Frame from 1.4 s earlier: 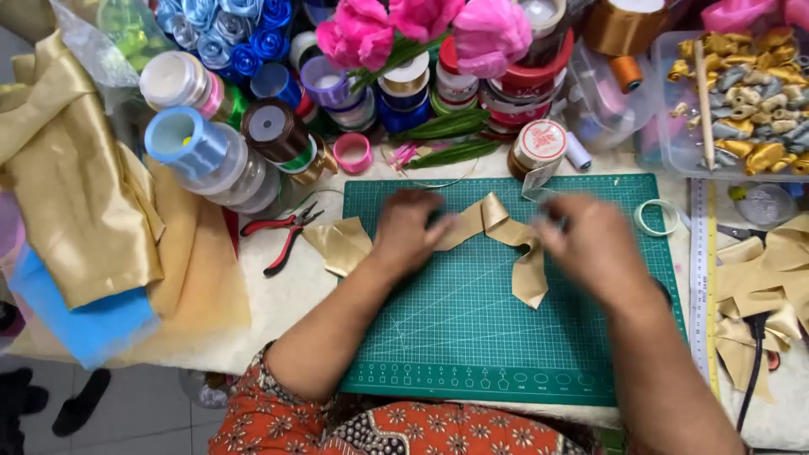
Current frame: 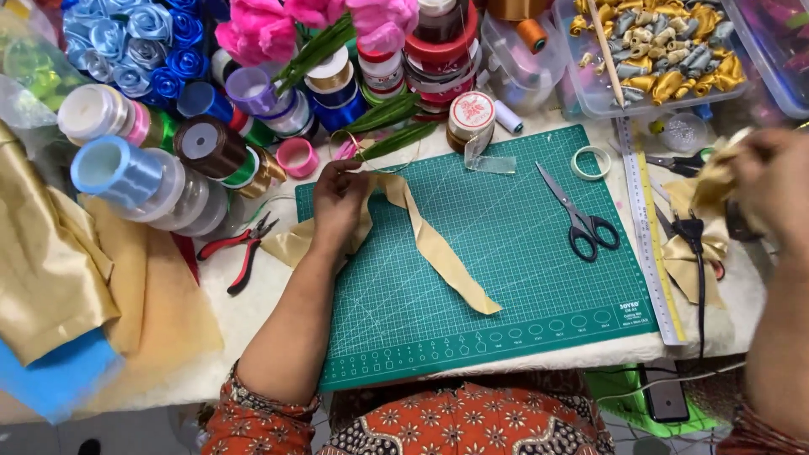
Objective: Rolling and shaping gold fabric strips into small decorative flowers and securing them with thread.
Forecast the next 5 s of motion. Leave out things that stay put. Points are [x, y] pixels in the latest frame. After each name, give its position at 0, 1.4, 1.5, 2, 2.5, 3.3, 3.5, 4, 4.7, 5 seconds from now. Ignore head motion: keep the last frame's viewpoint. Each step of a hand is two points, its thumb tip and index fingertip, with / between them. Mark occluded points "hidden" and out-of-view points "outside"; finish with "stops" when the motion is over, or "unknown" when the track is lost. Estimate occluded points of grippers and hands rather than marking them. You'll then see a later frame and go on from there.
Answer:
long gold satin strip: [386, 187] [371, 185] [371, 185] [371, 185] [356, 171] [348, 176] [307, 177] stops
bunch of gold satin strips: [717, 196] [395, 196] [453, 143] [430, 208] [434, 225] stops
needle with thin pale thread: hidden hidden hidden hidden hidden hidden hidden [514, 97] [510, 106] [450, 128]
left hand: [364, 175]/[361, 165] [351, 173]/[347, 168] [287, 168]/[296, 162] [354, 182]/[354, 162] [386, 208]/[377, 188] [363, 171]/[345, 138] [398, 144]/[393, 107] [483, 134]/[494, 139] [411, 143]/[424, 151] [413, 133]/[426, 145]
right hand: [665, 174]/[677, 158] [466, 182]/[458, 184] [542, 151]/[547, 145] [479, 208]/[464, 191] [494, 24]/[489, 12] [478, 18]/[473, 15] outside outside outside [481, 102]/[468, 92]

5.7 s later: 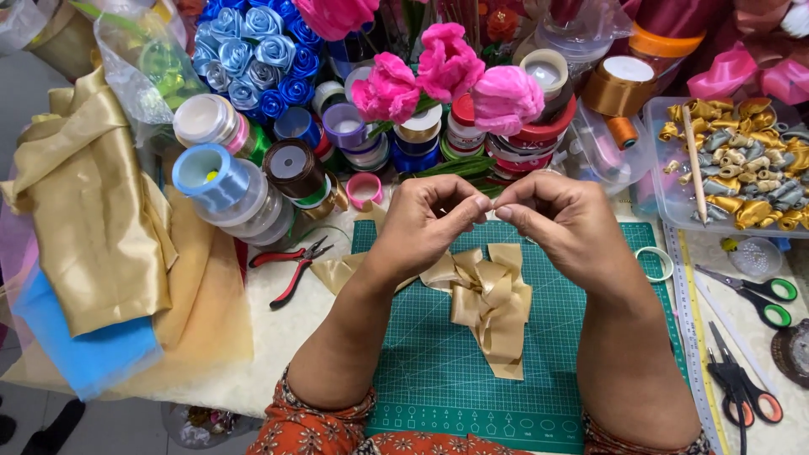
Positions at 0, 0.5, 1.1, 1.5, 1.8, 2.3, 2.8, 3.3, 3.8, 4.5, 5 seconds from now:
needle with thin pale thread: [492, 207] [482, 203] [516, 197] [521, 192] [494, 189] [494, 180] [479, 198] [476, 204] [485, 207] stops
left hand: [488, 199]/[492, 208] [479, 195]/[486, 207] [499, 199]/[528, 263] [467, 172]/[546, 230] [487, 178]/[512, 183] [490, 175]/[497, 180] [477, 195]/[477, 201] [473, 199]/[477, 201] [483, 202]/[490, 204] [483, 198]/[488, 199] [504, 213]/[507, 188]
right hand: [498, 212]/[495, 208] [484, 207]/[483, 193] [497, 199]/[496, 189] [505, 195]/[504, 183] [499, 196]/[501, 181] [501, 175]/[501, 170] [484, 193]/[485, 190] [481, 200]/[482, 196] [487, 201]/[504, 181] [491, 193]/[489, 190] [495, 193]/[487, 198]

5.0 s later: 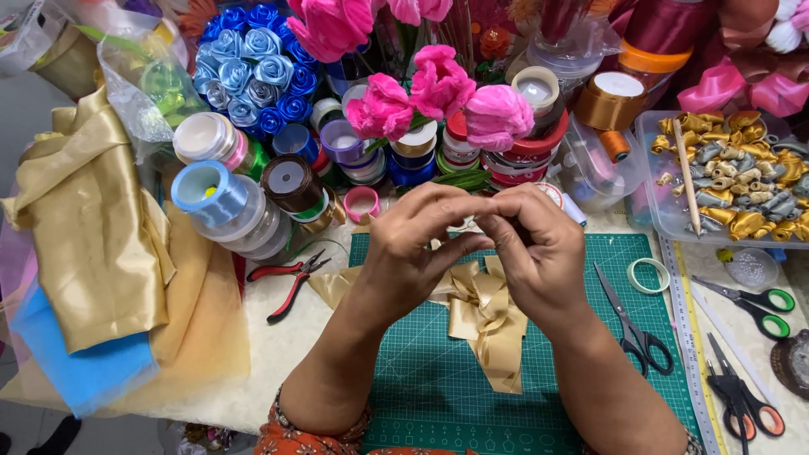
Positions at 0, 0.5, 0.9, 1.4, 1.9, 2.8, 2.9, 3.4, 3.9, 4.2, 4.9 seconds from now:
needle with thin pale thread: [477, 219] [483, 218] [477, 214] [479, 203] [496, 184] [548, 164] [536, 160] hidden hidden hidden hidden
left hand: [494, 229]/[495, 205] [483, 218]/[486, 214] [467, 202]/[468, 212] [439, 197]/[442, 208] [385, 183]/[383, 192] [472, 233]/[463, 216] [461, 231]/[455, 213] [443, 230]/[437, 212] [445, 239]/[440, 214] [445, 261]/[453, 250] [504, 269]/[511, 250]
right hand: [486, 209]/[478, 213] [487, 215]/[481, 226] [486, 214]/[480, 214] [509, 198]/[504, 204] [613, 184]/[612, 185] [630, 109]/[630, 107] [606, 96]/[600, 90] [558, 104]/[558, 105] [553, 106]/[549, 106] [527, 255]/[505, 240] [512, 253]/[507, 246]

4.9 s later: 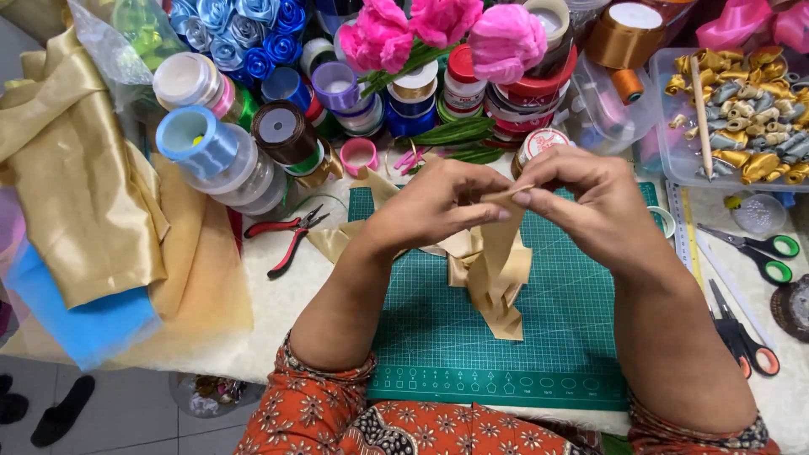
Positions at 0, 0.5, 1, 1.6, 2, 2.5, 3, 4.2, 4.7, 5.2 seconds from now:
gold satin strip: [502, 227] [436, 165] [427, 225] [521, 169] [512, 157] [485, 154] [481, 154] [488, 180] [496, 178] [550, 250]
left hand: [511, 214]/[519, 195] [338, 138]/[325, 116] [349, 129]/[344, 123] [517, 163]/[512, 148] [503, 157]/[506, 120] [473, 158]/[475, 93] [441, 129]/[458, 80] [514, 187]/[432, 65] [509, 180]/[437, 68] [508, 170]/[525, 163]
right hand: [520, 197]/[514, 190] [521, 227]/[503, 180] [612, 241]/[603, 159] [529, 156]/[532, 143] [528, 151]/[525, 134] [512, 156]/[500, 153] [518, 163]/[496, 157] [498, 179]/[502, 172] [504, 176]/[501, 165] [515, 159]/[515, 158]

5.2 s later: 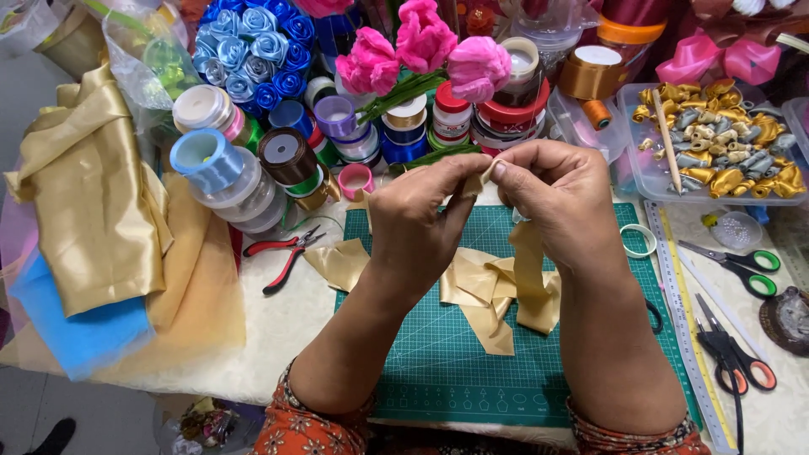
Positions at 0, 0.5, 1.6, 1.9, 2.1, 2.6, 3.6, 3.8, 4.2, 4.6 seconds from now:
left hand: [482, 171]/[495, 162] [485, 177]/[503, 165] [495, 156]/[529, 123] [503, 168]/[534, 144] [499, 161]/[501, 103] [491, 159]/[427, 93] [496, 168]/[434, 85] [493, 159]/[446, 104] [494, 156]/[495, 128] [506, 174]/[442, 88]
right hand: [490, 165]/[490, 165] [505, 169]/[495, 167] [509, 159]/[502, 169] [508, 161]/[499, 168] [515, 158]/[506, 161] [496, 155]/[494, 160] [500, 164]/[494, 169] [499, 163]/[494, 171] [501, 162]/[494, 164] [510, 160]/[505, 164]

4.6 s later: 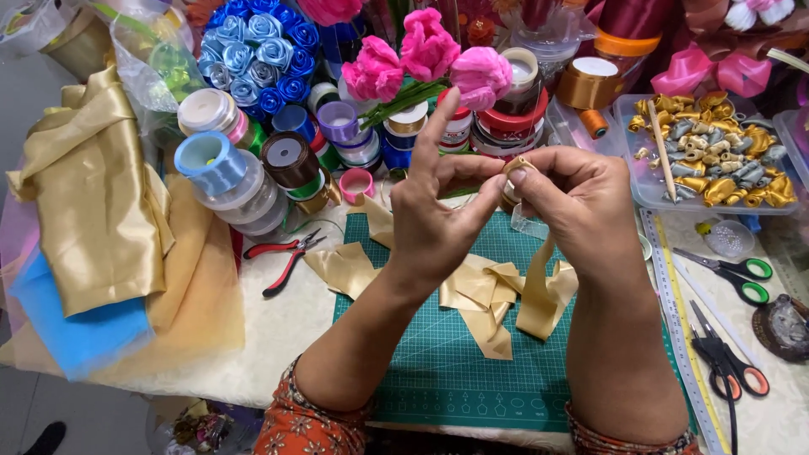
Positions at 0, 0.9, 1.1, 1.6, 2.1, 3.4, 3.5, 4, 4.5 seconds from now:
left hand: [509, 181]/[447, 96] [496, 165]/[495, 141] [518, 191]/[470, 101] [504, 181]/[449, 93] [500, 178]/[447, 91] [502, 169]/[482, 145] [499, 167]/[491, 145] [512, 184]/[447, 91] [507, 174]/[491, 159]
right hand: [512, 167]/[506, 171] [505, 167]/[500, 169] [521, 164]/[515, 169] [505, 168]/[513, 154] [504, 171]/[509, 142] [506, 169]/[503, 161] [513, 165]/[506, 162] [519, 170]/[516, 156] [511, 174]/[510, 167]

